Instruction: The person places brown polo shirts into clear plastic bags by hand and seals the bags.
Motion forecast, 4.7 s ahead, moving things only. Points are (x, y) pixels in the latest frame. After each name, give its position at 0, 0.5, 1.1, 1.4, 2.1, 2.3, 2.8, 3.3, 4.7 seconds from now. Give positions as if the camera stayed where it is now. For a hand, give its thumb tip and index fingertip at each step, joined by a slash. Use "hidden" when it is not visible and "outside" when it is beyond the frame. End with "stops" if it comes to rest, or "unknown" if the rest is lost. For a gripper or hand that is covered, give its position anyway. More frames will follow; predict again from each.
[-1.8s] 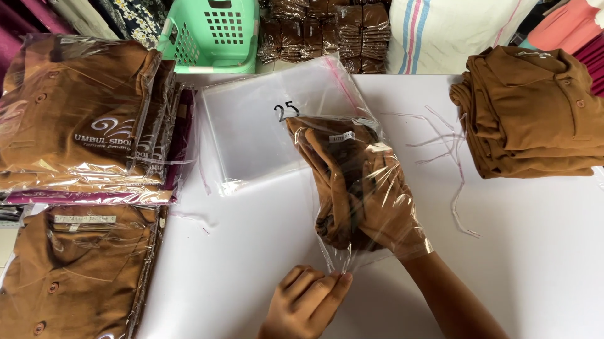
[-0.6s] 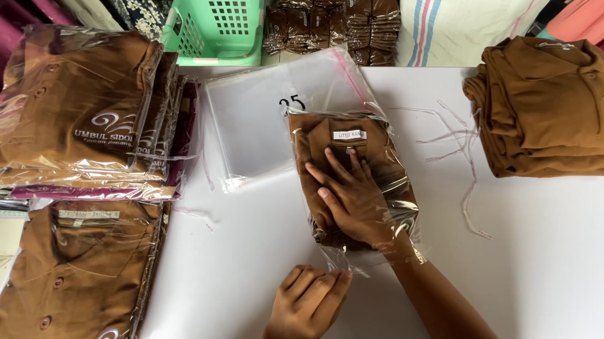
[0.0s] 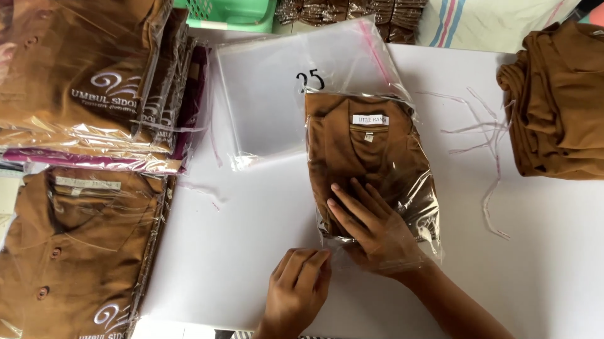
brown polo shirt in clear plastic bag: (370, 173) (371, 176) (367, 175) (364, 176) (368, 181) (367, 177) (366, 178) (367, 175) (367, 196)
left hand: (325, 258)/(326, 253) (326, 259)/(331, 252) (322, 258)/(328, 255) (327, 259)/(331, 257) (390, 269)/(398, 262) (402, 268)/(405, 270) (403, 267)/(403, 270) (403, 262)/(406, 263) (294, 111)/(296, 115)
right hand: (336, 241)/(329, 202) (337, 233)/(332, 225) (356, 239)/(358, 197) (349, 234)/(381, 178) (352, 168)/(389, 131) (350, 149)/(394, 118) (349, 141)/(392, 114) (342, 137)/(370, 103) (355, 241)/(359, 203)

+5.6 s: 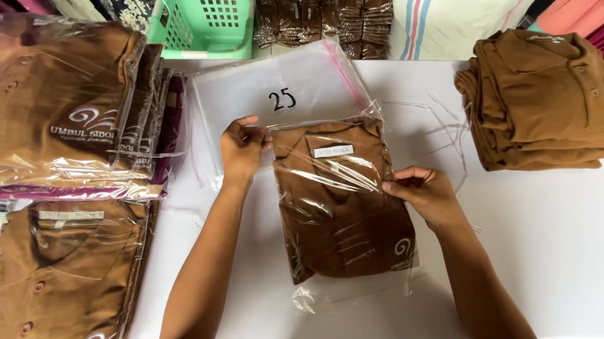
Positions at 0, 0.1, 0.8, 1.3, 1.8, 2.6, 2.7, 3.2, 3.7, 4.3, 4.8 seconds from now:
brown polo shirt in clear plastic bag: (340, 202) (339, 203) (332, 212) (334, 208) (337, 207) (341, 202) (339, 202) (341, 207) (341, 205) (334, 204) (333, 203)
left hand: (260, 128)/(256, 120) (260, 127)/(257, 119) (284, 128)/(273, 128) (281, 123)/(280, 125) (283, 135)/(290, 138) (295, 164)/(288, 147) (303, 165)/(298, 148) (299, 171)/(285, 149) (290, 165)/(284, 146) (292, 169)/(270, 146) (275, 236)/(274, 229)
right hand: (385, 186)/(392, 177) (387, 192)/(392, 184) (376, 146)/(375, 152) (372, 139)/(374, 132) (394, 135)/(384, 139) (392, 153)/(385, 154) (389, 156)/(382, 154) (383, 186)/(388, 175) (379, 182)/(382, 171) (387, 189)/(395, 168) (395, 286)/(400, 256)

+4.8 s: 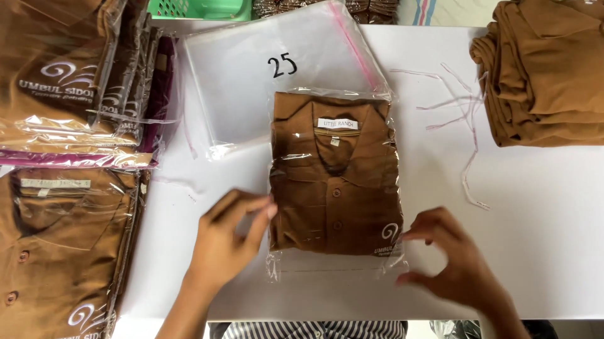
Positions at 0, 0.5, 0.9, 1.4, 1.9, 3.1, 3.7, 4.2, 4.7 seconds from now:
brown polo shirt in clear plastic bag: (335, 177) (344, 180) (347, 179) (346, 165) (345, 166) (340, 173) (339, 212) (348, 210) (342, 239)
left hand: (272, 211)/(271, 203) (382, 279)/(393, 253) (387, 208)/(384, 167) (397, 176)/(399, 139) (401, 154)/(396, 126) (277, 202)/(275, 196) (271, 264)/(277, 259) (263, 262)/(276, 250) (266, 293)/(265, 266)
right hand: (398, 266)/(403, 235) (408, 251)/(409, 249) (408, 253)/(409, 251) (400, 241)/(408, 224) (399, 237)/(401, 220) (399, 230)/(399, 220) (411, 282)/(407, 262) (420, 280)/(423, 252) (416, 321)/(413, 282)

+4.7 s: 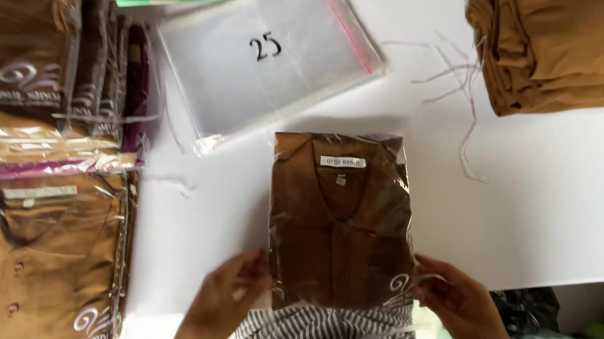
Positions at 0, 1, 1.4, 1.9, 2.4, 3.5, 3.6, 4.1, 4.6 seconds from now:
brown polo shirt in clear plastic bag: (341, 222) (341, 218) (351, 204) (303, 186) (312, 177) (324, 184) (322, 185) (325, 185) (317, 191)
left hand: (268, 280)/(265, 253) (279, 163)/(285, 152) (297, 136)/(274, 119) (275, 147)/(298, 106) (234, 146)/(245, 131) (308, 168)/(287, 119) (298, 177)/(278, 134) (294, 246)/(297, 232) (344, 208)/(313, 178)
right hand: (417, 295)/(413, 258) (416, 181)/(402, 175) (411, 159)/(413, 160) (395, 135)/(388, 117) (369, 155)/(364, 154) (359, 199)/(353, 157) (362, 220)/(358, 177) (351, 259)/(353, 251) (332, 271)/(332, 263)

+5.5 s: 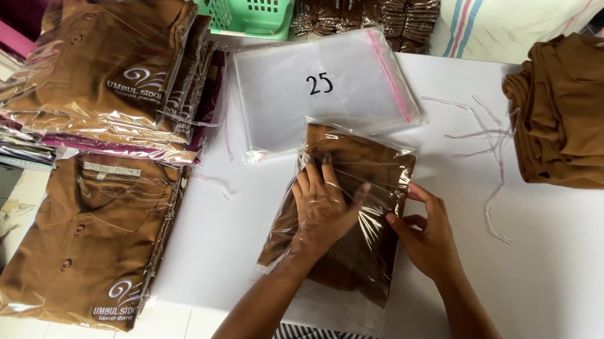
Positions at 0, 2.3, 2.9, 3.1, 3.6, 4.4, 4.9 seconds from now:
brown polo shirt in clear plastic bag: (344, 212) (348, 222) (406, 237) (384, 243) (352, 232) (355, 229) (354, 225)
left hand: (368, 184)/(324, 156) (435, 284)/(400, 240) (399, 283)/(405, 230) (352, 255)/(349, 213) (296, 227)/(292, 205) (328, 200)/(316, 171) (264, 231)/(306, 218)
right hand: (393, 218)/(410, 185) (397, 203)/(413, 169) (413, 180)/(400, 179) (361, 174)/(358, 166) (394, 190)/(385, 169) (414, 253)/(430, 221) (426, 281)/(399, 265)

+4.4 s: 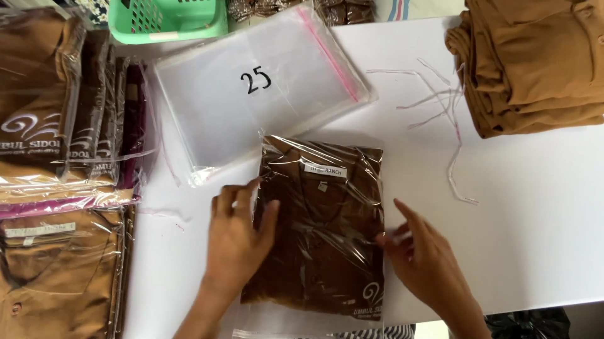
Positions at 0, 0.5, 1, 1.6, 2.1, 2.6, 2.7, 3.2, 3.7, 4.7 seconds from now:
brown polo shirt in clear plastic bag: (317, 231) (315, 226) (318, 232) (339, 208) (311, 208) (316, 237) (317, 238) (315, 235) (317, 234) (316, 230)
left hand: (281, 209)/(263, 180) (225, 255)/(263, 232) (252, 285)/(276, 275) (226, 201)/(223, 188) (240, 147)/(244, 143) (251, 161)/(252, 154) (249, 157)/(255, 152) (242, 147)/(247, 149) (331, 141)/(334, 138) (365, 129)/(358, 130)
right hand: (380, 241)/(392, 203) (398, 265)/(367, 257) (384, 274)/(363, 267) (456, 188)/(466, 205) (367, 141)/(364, 141) (364, 167)/(362, 156) (361, 150)/(361, 155) (363, 133)/(358, 141) (366, 137)/(364, 134) (373, 137)/(367, 134)

